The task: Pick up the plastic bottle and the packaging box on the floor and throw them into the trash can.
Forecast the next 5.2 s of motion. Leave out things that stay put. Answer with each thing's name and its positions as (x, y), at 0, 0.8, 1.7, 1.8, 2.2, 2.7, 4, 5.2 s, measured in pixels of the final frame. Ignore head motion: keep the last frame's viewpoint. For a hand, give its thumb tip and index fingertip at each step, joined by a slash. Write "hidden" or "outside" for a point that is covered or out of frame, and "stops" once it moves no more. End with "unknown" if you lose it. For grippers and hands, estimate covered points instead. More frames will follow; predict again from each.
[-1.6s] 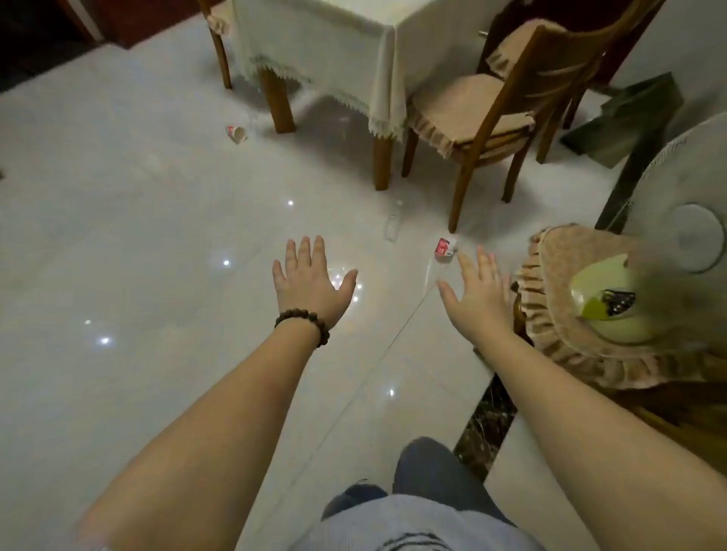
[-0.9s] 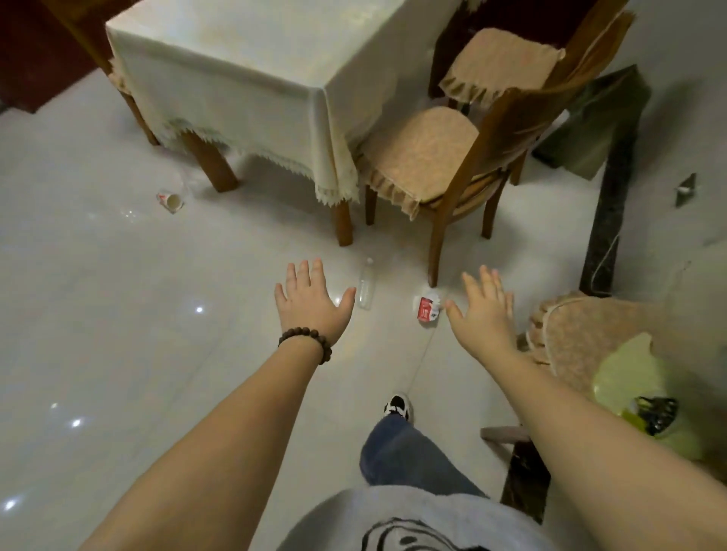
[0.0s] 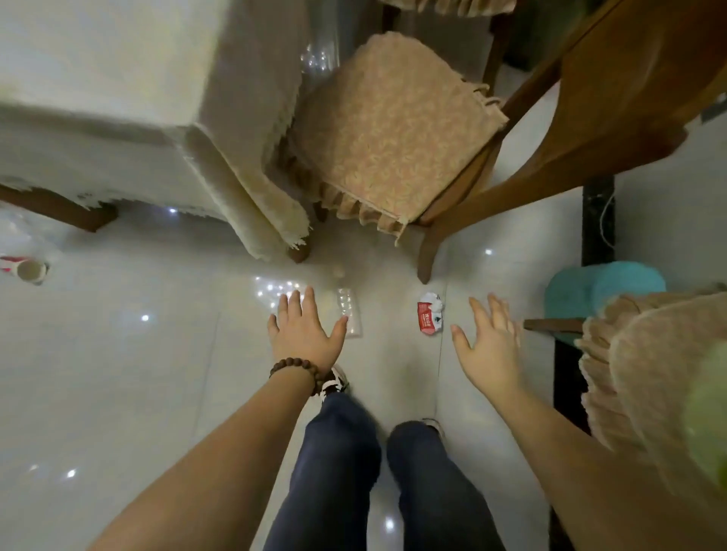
clear plastic bottle: (349, 307) (344, 295) (365, 287) (366, 286) (326, 291) (123, 390) outside outside
red and white flattened packaging: (429, 314) (429, 314) (417, 309) (419, 309) (411, 292) (283, 325) outside outside
left hand: (340, 313)/(306, 284) (364, 308)/(332, 298) (377, 298)/(353, 280) (378, 298)/(353, 280) (349, 313)/(306, 286) (166, 406)/(88, 405) outside outside
right hand: (456, 324)/(474, 296) (417, 309)/(441, 294) (424, 303)/(424, 303) (427, 301)/(428, 301) (423, 279)/(426, 279) (284, 303)/(291, 295) outside outside

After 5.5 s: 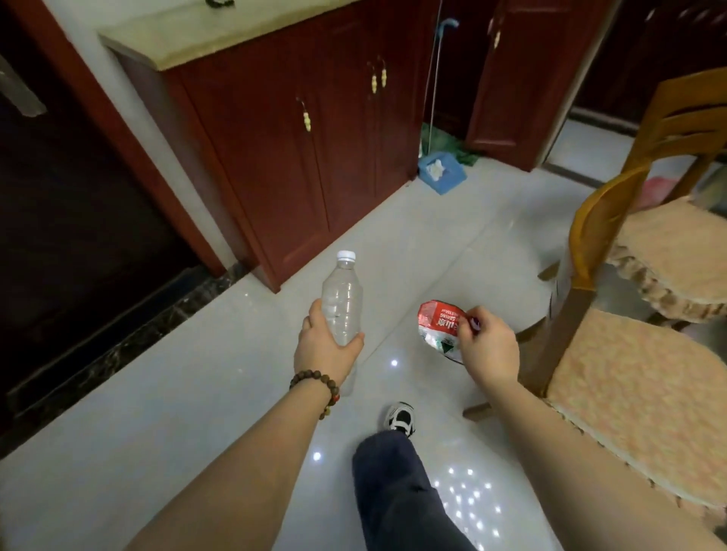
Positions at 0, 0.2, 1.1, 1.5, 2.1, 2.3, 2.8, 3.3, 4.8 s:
clear plastic bottle: (342, 312) (376, 231) (453, 87) (497, 66) (620, 45) (650, 46) (705, 66) (692, 137) hidden
red and white flattened packaging: (444, 329) (456, 268) (506, 140) (538, 118) (635, 96) (659, 97) (697, 115) (680, 170) (653, 199)
left hand: (363, 332)/(323, 299) (392, 249)/(363, 223) (460, 96)/(448, 82) (501, 73)/(493, 61) (617, 53)/(617, 44) (647, 53)/(648, 44) (700, 70)/(708, 65) (689, 136)/(688, 138) (724, 120)/outside
right hand: (463, 321)/(465, 323) (473, 248)/(475, 251) (517, 110)/(518, 115) (550, 88)/(551, 93) (652, 65)/(653, 70) (678, 65)/(679, 70) (723, 82)/(723, 87) (711, 144)/(710, 146) outside

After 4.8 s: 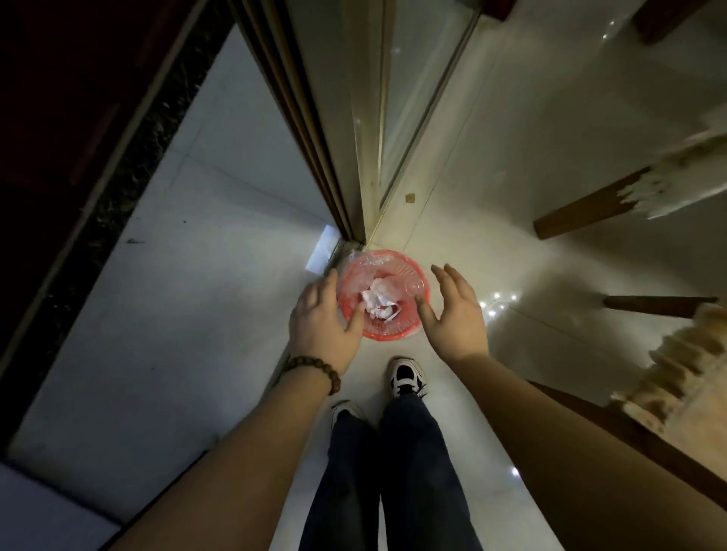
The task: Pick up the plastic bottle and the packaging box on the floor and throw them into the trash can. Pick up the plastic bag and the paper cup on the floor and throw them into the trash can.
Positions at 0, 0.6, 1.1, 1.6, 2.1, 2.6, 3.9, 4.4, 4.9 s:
left hand: (361, 301)/(332, 268) (496, 438)/(465, 344) outside outside outside outside outside outside outside
right hand: (418, 293)/(436, 265) (633, 504)/(677, 451) outside outside outside outside outside outside outside

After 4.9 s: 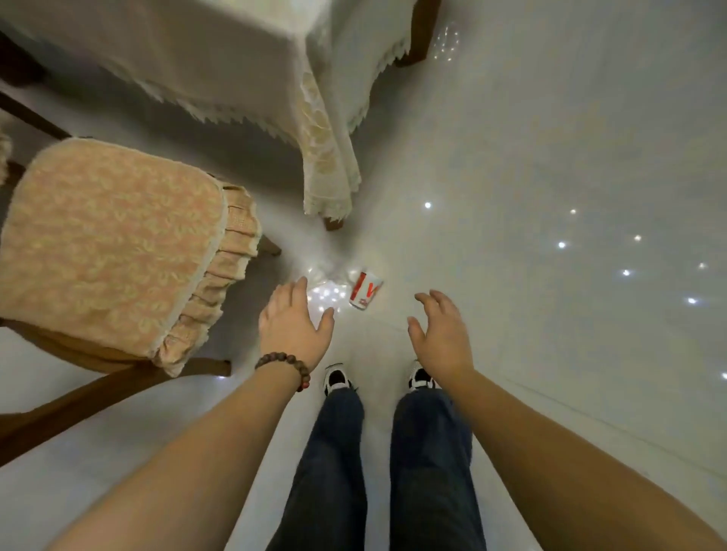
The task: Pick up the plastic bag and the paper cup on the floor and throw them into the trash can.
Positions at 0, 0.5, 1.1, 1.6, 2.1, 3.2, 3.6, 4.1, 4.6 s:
clear plastic bag: (327, 281) (327, 281) (327, 281) (350, 270) (326, 264) outside outside outside outside
red and white paper cup: (365, 290) (365, 290) (374, 283) (383, 274) (367, 257) outside outside outside outside
left hand: (328, 307)/(302, 277) (340, 305)/(320, 292) (351, 276)/(321, 260) (347, 275)/(345, 263) (320, 273)/(309, 263) outside outside outside outside
right hand: (412, 315)/(418, 293) (364, 286)/(382, 272) (368, 276)/(385, 259) (377, 271)/(390, 250) (358, 260)/(370, 224) outside outside outside outside

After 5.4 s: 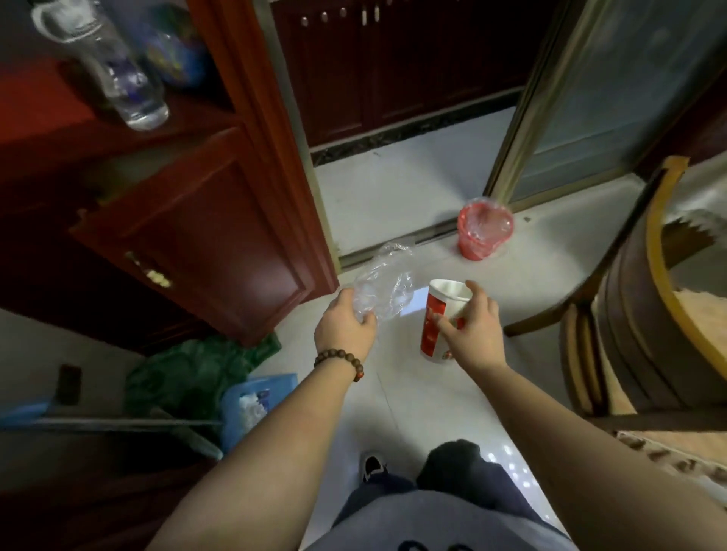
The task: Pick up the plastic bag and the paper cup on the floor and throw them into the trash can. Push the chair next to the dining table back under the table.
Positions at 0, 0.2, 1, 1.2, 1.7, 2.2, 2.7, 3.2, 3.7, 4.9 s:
clear plastic bag: (384, 282) (415, 244) (493, 159) (488, 185) (481, 218) hidden hidden hidden hidden hidden
red and white paper cup: (444, 320) (463, 289) (527, 197) (522, 212) (501, 235) (473, 223) stops
left hand: (367, 309)/(356, 291) (398, 265)/(390, 250) (477, 164)/(473, 163) (474, 187)/(471, 191) (486, 219)/(474, 215) (462, 200)/(457, 194) (464, 197)/(457, 189) (512, 144)/(505, 133) (564, 99)/(566, 88) (627, 207)/(656, 178)
right hand: (433, 313)/(466, 280) (455, 273)/(489, 249) (529, 171)/(552, 166) (523, 188)/(544, 186) (499, 216)/(517, 215) (471, 210)/(490, 209) (472, 209)/(495, 205) (522, 149)/(545, 148) (574, 105)/(607, 108) (617, 276)/(688, 303)

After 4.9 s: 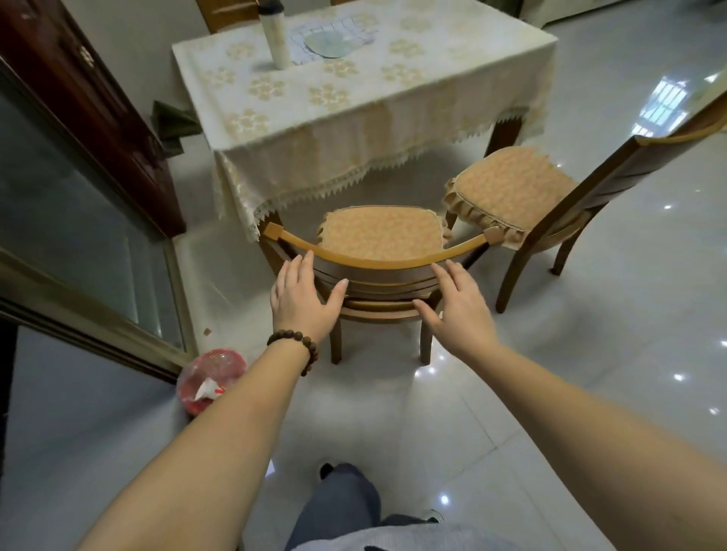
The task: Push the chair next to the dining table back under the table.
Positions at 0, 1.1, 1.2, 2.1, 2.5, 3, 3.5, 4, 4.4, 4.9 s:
wooden chair with peach cushion: (383, 267) (382, 268) (383, 263) (365, 234) (348, 219) (340, 205) (339, 201) (326, 204) (327, 202) (328, 195)
left hand: (342, 277)/(307, 250) (349, 261)/(332, 258) (351, 257)/(334, 257) (369, 201)/(353, 203) (338, 165)/(323, 169) (316, 137)/(304, 139) (322, 121)/(285, 91) (287, 124)/(238, 99) (294, 117)/(248, 114) (302, 101)/(248, 96)
right hand: (415, 297)/(437, 258) (428, 253)/(425, 249) (432, 242)/(427, 240) (442, 179)/(440, 174) (397, 141)/(395, 141) (368, 118)/(366, 119) (360, 117)/(347, 87) (335, 104)/(338, 98) (338, 99)/(335, 91) (346, 89)/(349, 88)

